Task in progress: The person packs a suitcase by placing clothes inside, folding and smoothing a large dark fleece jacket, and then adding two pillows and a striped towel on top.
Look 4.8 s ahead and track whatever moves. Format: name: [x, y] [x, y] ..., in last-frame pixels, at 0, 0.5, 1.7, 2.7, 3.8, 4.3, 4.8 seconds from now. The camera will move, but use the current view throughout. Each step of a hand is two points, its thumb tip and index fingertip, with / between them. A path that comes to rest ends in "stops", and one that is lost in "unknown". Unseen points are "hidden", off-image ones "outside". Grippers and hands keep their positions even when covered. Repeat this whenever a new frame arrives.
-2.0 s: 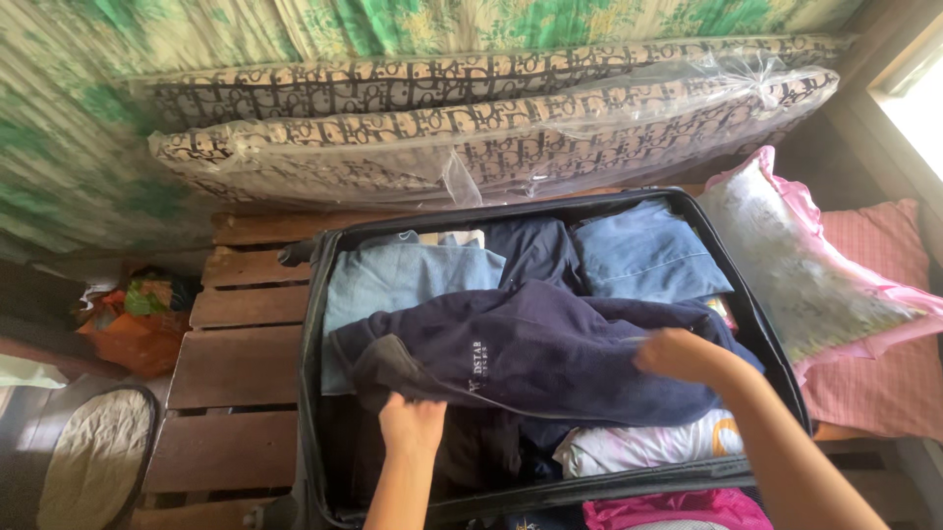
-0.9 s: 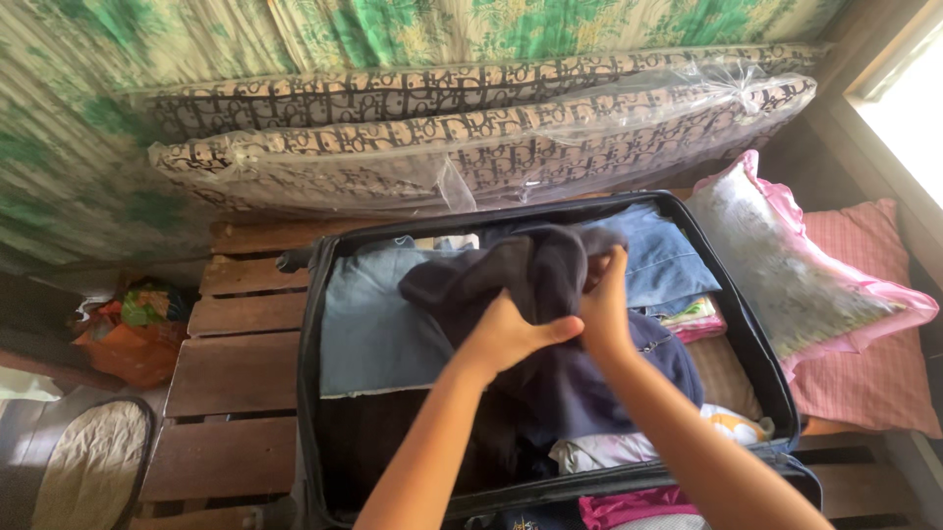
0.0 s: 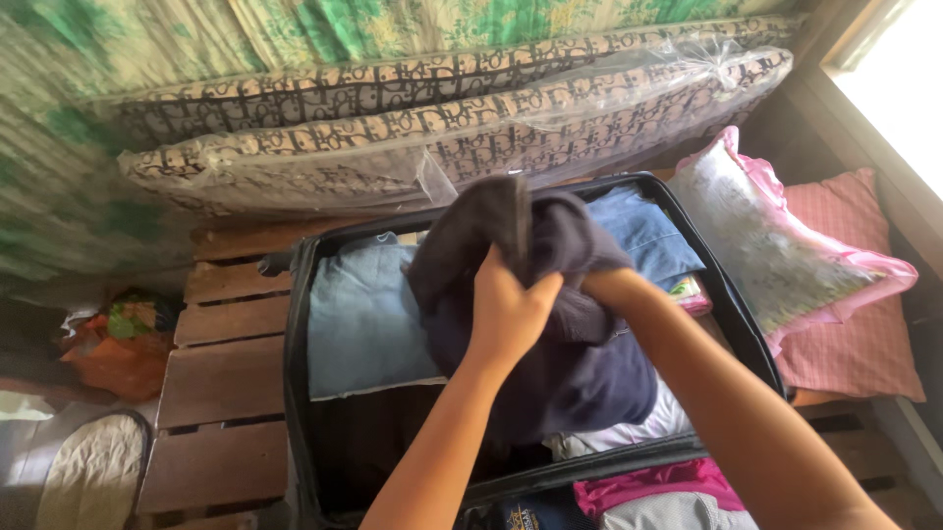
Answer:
navy fleece zip jacket: [548, 317] [522, 345] [567, 329] [564, 335] [536, 329] [485, 334] [492, 333]
left hand: [556, 271]/[539, 243] [600, 342]/[592, 294] [557, 315]/[545, 292] [559, 341]/[542, 309] [463, 297]/[469, 285] [341, 334]/[352, 329] [312, 306]/[340, 282]
right hand: [559, 237]/[554, 225] [567, 327]/[578, 334] [523, 324]/[529, 299] [544, 323]/[548, 290] [513, 403]/[511, 391] [721, 214]/[724, 189] [594, 285]/[570, 232]

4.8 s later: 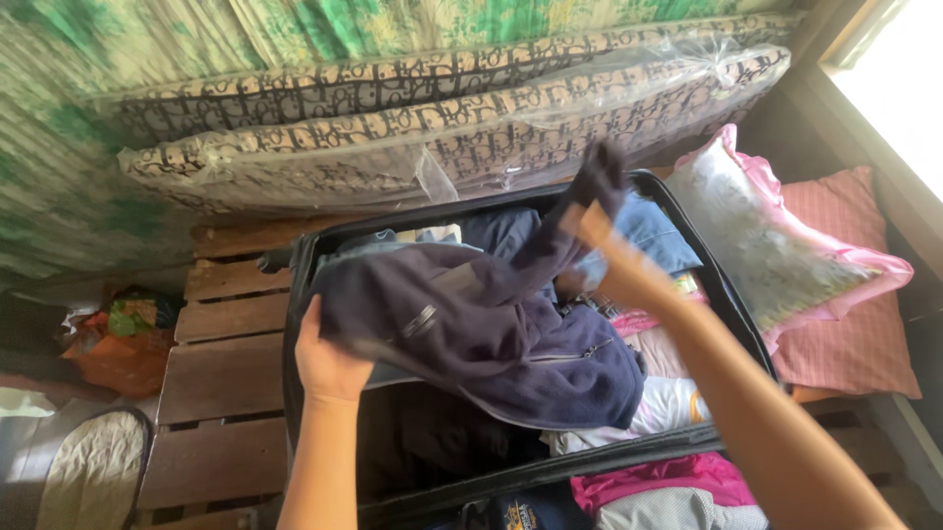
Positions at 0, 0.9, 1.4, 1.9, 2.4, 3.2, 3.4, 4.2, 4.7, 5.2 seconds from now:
navy fleece zip jacket: [494, 324] [507, 305] [511, 296] [529, 307] [514, 300] [481, 285] [515, 315] [516, 325] [512, 337] [511, 332]
left hand: [315, 298]/[343, 275] [405, 309]/[395, 291] [400, 321]/[402, 325] [362, 298]/[333, 295] [426, 333]/[419, 361] [325, 313]/[328, 312] [379, 370]/[361, 360] [405, 373]/[382, 366] [384, 296]/[369, 281] [405, 289]/[382, 259]
right hand: [594, 275]/[571, 223] [626, 307]/[652, 281] [643, 362]/[644, 352] [742, 277]/[732, 264] [623, 362]/[645, 378] [806, 260]/[811, 243] [779, 311]/[762, 312] [677, 353]/[691, 349] [658, 302]/[671, 288] [602, 273]/[610, 259]

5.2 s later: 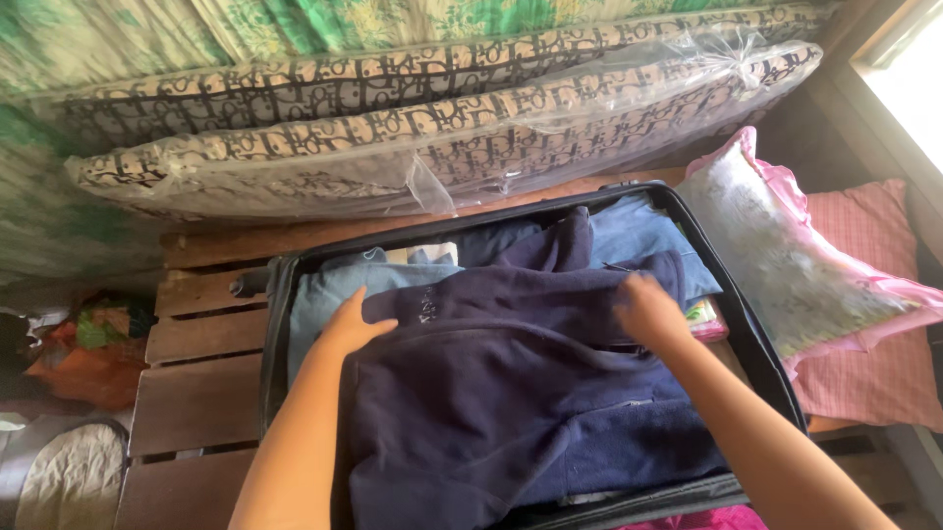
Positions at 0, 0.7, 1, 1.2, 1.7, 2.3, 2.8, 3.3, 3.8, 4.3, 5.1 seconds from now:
left hand: [390, 322]/[365, 287] [334, 249]/[335, 258] [329, 310]/[326, 329] [358, 343]/[331, 333] [319, 334]/[296, 319] [341, 321]/[328, 325] [323, 311]/[325, 316] [388, 290]/[384, 278] [414, 324]/[404, 326] [429, 347]/[413, 321] [388, 191]/[381, 189]
right hand: [613, 312]/[621, 295] [694, 216]/[697, 217] [680, 289]/[727, 293] [659, 332]/[681, 334] [684, 317]/[692, 317] [713, 282]/[703, 282] [719, 307]/[712, 306] [604, 259]/[612, 247] [552, 267]/[570, 264] [609, 192]/[615, 144] [630, 144]/[657, 85]

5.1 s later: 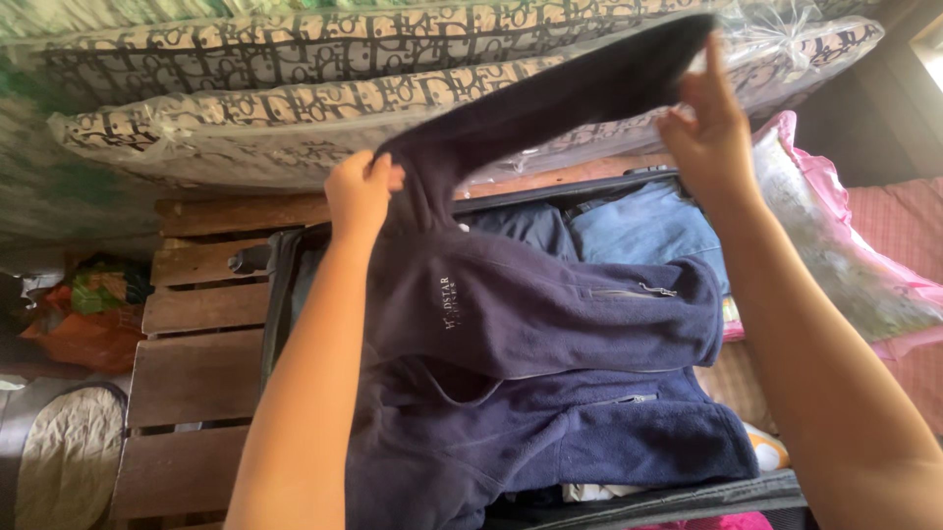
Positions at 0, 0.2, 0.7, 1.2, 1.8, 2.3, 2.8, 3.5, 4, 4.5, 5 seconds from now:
navy fleece zip jacket: [523, 365] [523, 362] [517, 354] [499, 322] [514, 324] [522, 323] [521, 321] [494, 362] [485, 385] stops
left hand: [391, 163]/[384, 160] [392, 209]/[363, 176] [351, 319]/[324, 305] [287, 271]/[253, 253] [557, 331]/[570, 314] [541, 310]/[539, 286] [523, 314]/[518, 305] [583, 392]/[588, 370] [598, 418]/[620, 409] [600, 411]/[594, 402] [596, 394]/[589, 388]
right hand: [668, 120]/[707, 51] [661, 175]/[663, 158] [675, 274]/[702, 259] [718, 201]/[718, 196] [666, 314]/[672, 312] [688, 325]/[685, 310] [663, 293]/[667, 288] [593, 388]/[592, 363] [607, 411]/[608, 385] [616, 403]/[612, 389] [604, 409]/[604, 395]

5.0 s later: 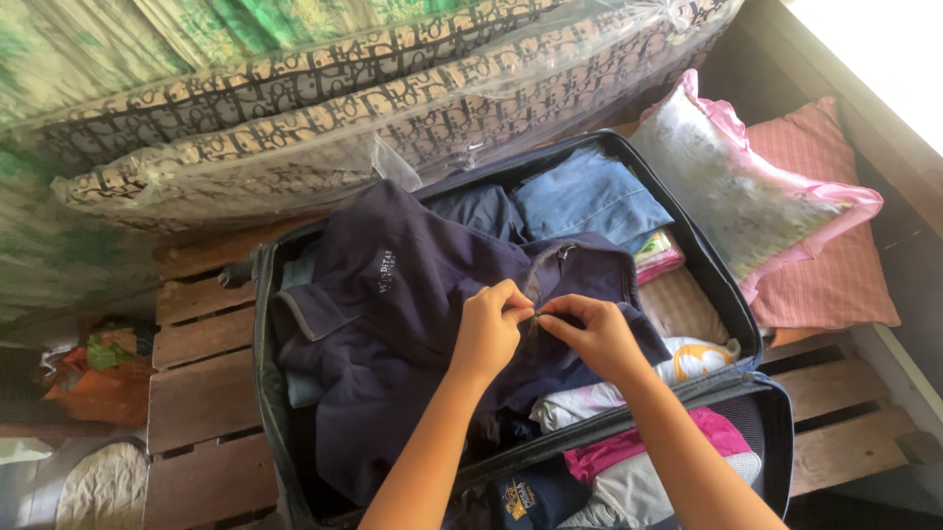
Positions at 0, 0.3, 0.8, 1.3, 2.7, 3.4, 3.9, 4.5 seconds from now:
navy fleece zip jacket: [442, 317] [442, 316] [441, 312] [449, 314] [445, 321] [446, 319] [461, 313] [450, 321]
left hand: [530, 306]/[523, 302] [527, 297]/[520, 295] [530, 316]/[518, 302] [534, 304]/[526, 303] [568, 299]/[549, 319] [534, 315]/[520, 329] [414, 315]/[405, 330] [447, 327]/[439, 343]
right hand: [543, 321]/[544, 313] [535, 317]/[538, 313] [536, 318]/[536, 314] [540, 319]/[542, 314] [567, 288]/[570, 302] [624, 252]/[626, 266] [650, 220]/[675, 210] [479, 322]/[476, 308]

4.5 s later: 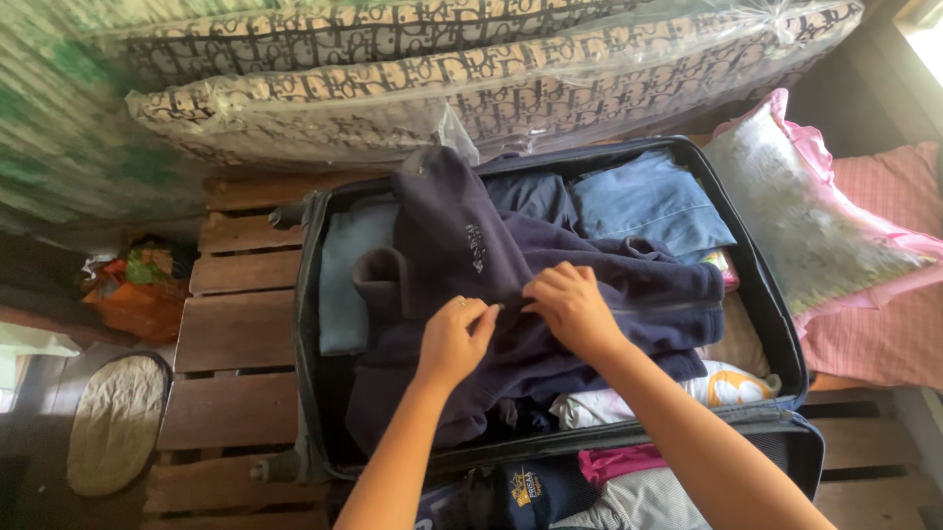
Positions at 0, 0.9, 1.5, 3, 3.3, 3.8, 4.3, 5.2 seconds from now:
navy fleece zip jacket: [501, 302] [492, 303] [486, 307] [506, 261] [502, 260] [519, 278] [530, 335] [518, 262]
left hand: [497, 307]/[486, 321] [372, 303]/[364, 313] [287, 289]/[303, 308] [384, 363]/[358, 367] [350, 336]/[342, 359] [377, 406]/[337, 398] [317, 423]/[342, 406] [386, 319]/[354, 300]
right hand: [529, 308]/[529, 294] [570, 273]/[571, 259] [657, 288]/[695, 271] [666, 337]/[671, 323] [692, 310]/[700, 296] [739, 345]/[735, 322] [761, 429]/[759, 413] [670, 313]/[682, 309]

